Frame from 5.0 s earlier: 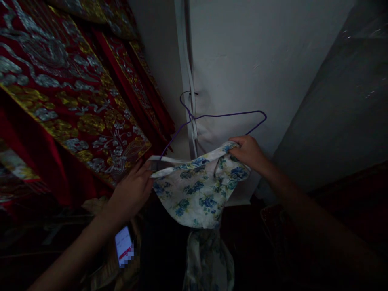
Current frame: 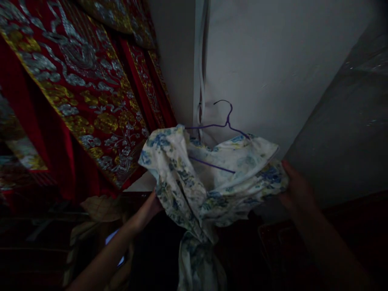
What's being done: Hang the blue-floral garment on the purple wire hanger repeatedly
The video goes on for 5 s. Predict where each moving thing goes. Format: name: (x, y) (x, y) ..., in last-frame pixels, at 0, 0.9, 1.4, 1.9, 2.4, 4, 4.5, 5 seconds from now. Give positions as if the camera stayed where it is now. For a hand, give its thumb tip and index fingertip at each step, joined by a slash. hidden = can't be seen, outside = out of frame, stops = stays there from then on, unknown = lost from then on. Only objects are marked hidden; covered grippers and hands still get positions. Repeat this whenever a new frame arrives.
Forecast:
white blue-floral garment: (200, 202) (193, 212) (190, 210) (196, 201) (199, 196) (194, 227) (211, 238) (197, 243)
purple wire hanger: (227, 126) (207, 131) stops
left hand: (159, 187)/(175, 187) (167, 218)/(169, 214) (176, 227)/(173, 221) (206, 219)/(208, 215) (207, 222)/(209, 227) (165, 203)/(169, 199) (187, 218)/(188, 194) (189, 241)/(196, 241)
right hand: (275, 163)/(268, 161) (264, 204)/(264, 200) (207, 199)/(209, 214) (207, 215)/(210, 233) (216, 148)/(215, 159) (208, 208)/(204, 214) (216, 194)/(197, 212) (186, 272)/(182, 275)

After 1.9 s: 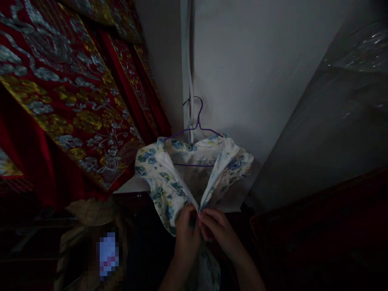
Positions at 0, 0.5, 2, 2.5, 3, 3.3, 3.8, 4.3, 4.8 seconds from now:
white blue-floral garment: (188, 198) (191, 192) (186, 223) (201, 233) (189, 239) (185, 212) (191, 204) (195, 201) (196, 202)
left hand: (198, 214)/(200, 210) (200, 217)/(202, 222) (157, 202)/(160, 198) (176, 216)/(177, 191) (182, 237)/(189, 237) (160, 195)/(158, 195) (157, 199)/(154, 195) (155, 159)/(155, 159) (158, 150)/(168, 141)
right hand: (199, 211)/(202, 227) (205, 144)/(204, 155) (200, 204)/(197, 210) (206, 190)/(189, 208) (178, 268)/(174, 272) (207, 170)/(199, 163) (217, 161)/(212, 161) (240, 160)/(235, 159) (236, 165)/(230, 162)

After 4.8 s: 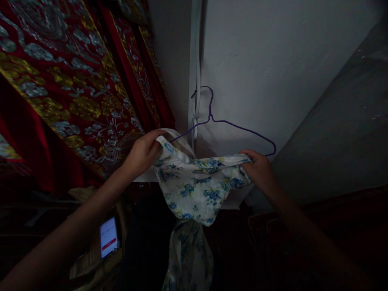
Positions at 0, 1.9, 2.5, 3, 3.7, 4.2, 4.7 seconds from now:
white blue-floral garment: (195, 198) (206, 189) (161, 235) (191, 185) (194, 188) (194, 192) (194, 195)
purple wire hanger: (210, 121) (204, 107) (141, 188) (175, 95) (189, 119) stops
left hand: (159, 143)/(170, 134) (150, 126)/(161, 120) (147, 193)/(159, 182) (152, 180)/(161, 162) (193, 205)/(195, 208) (186, 213)/(173, 200) (190, 216)/(189, 214)
right hand: (241, 164)/(234, 160) (253, 199)/(244, 168) (205, 187)/(205, 192) (248, 106)/(242, 119) (258, 172)/(262, 168) (186, 211)/(191, 212) (191, 215)/(193, 222)

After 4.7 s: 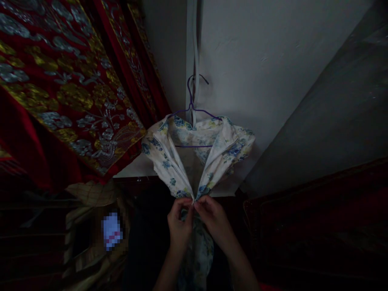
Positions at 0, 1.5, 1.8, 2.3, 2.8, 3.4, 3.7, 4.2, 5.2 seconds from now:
white blue-floral garment: (195, 184) (199, 177) (197, 180) (183, 180) (198, 187) (203, 195) (206, 210) (198, 229) (192, 191)
left hand: (192, 205)/(190, 203) (198, 133)/(201, 129) (196, 142)/(197, 143) (140, 121)/(143, 131) (161, 184)/(164, 185) (211, 217)/(211, 231) (198, 204)/(201, 193) (185, 212)/(178, 226) (153, 167)/(154, 166)
right hand: (194, 203)/(195, 209) (206, 132)/(203, 141) (200, 148)/(201, 157) (205, 169)/(208, 180) (218, 192)/(219, 205) (218, 185)/(209, 191) (214, 194)/(202, 189) (211, 204)/(205, 208) (215, 149)/(212, 151)

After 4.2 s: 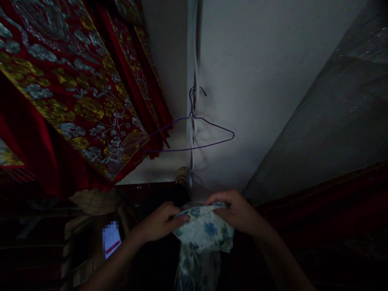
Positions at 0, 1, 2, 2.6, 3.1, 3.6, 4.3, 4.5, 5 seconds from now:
white blue-floral garment: (202, 236) (195, 197) (198, 187) (206, 179) (197, 176) (203, 174) (183, 233) (175, 230) (198, 178)
purple wire hanger: (192, 117) (192, 117) (192, 117) (192, 117) (191, 115) (159, 120) (187, 155) (179, 153) (226, 104)
left hand: (189, 219)/(182, 233) (156, 174)/(156, 172) (155, 137)/(162, 136) (162, 131)/(163, 137) (158, 130)/(159, 134) (161, 129)/(158, 133) (215, 138)/(219, 154) (203, 134)/(217, 158) unknown
right hand: (214, 210)/(208, 214) (217, 155)/(213, 157) (234, 144)/(238, 124) unknown

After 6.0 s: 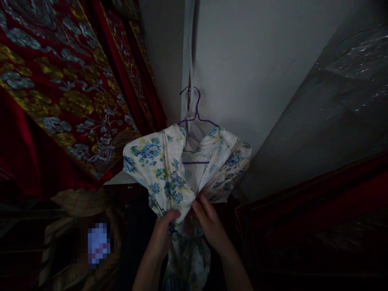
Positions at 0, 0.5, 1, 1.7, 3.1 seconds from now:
white blue-floral garment: (185, 198) (187, 197) (187, 188) (194, 182) (194, 218)
left hand: (179, 211)/(179, 207) (179, 208)/(175, 198) (196, 205)/(193, 197) (189, 174)/(187, 158) (183, 197)/(183, 184)
right hand: (195, 199)/(191, 204) (197, 199)/(198, 210) (195, 200)/(197, 214) (202, 158)/(199, 170) (209, 189)/(192, 190)

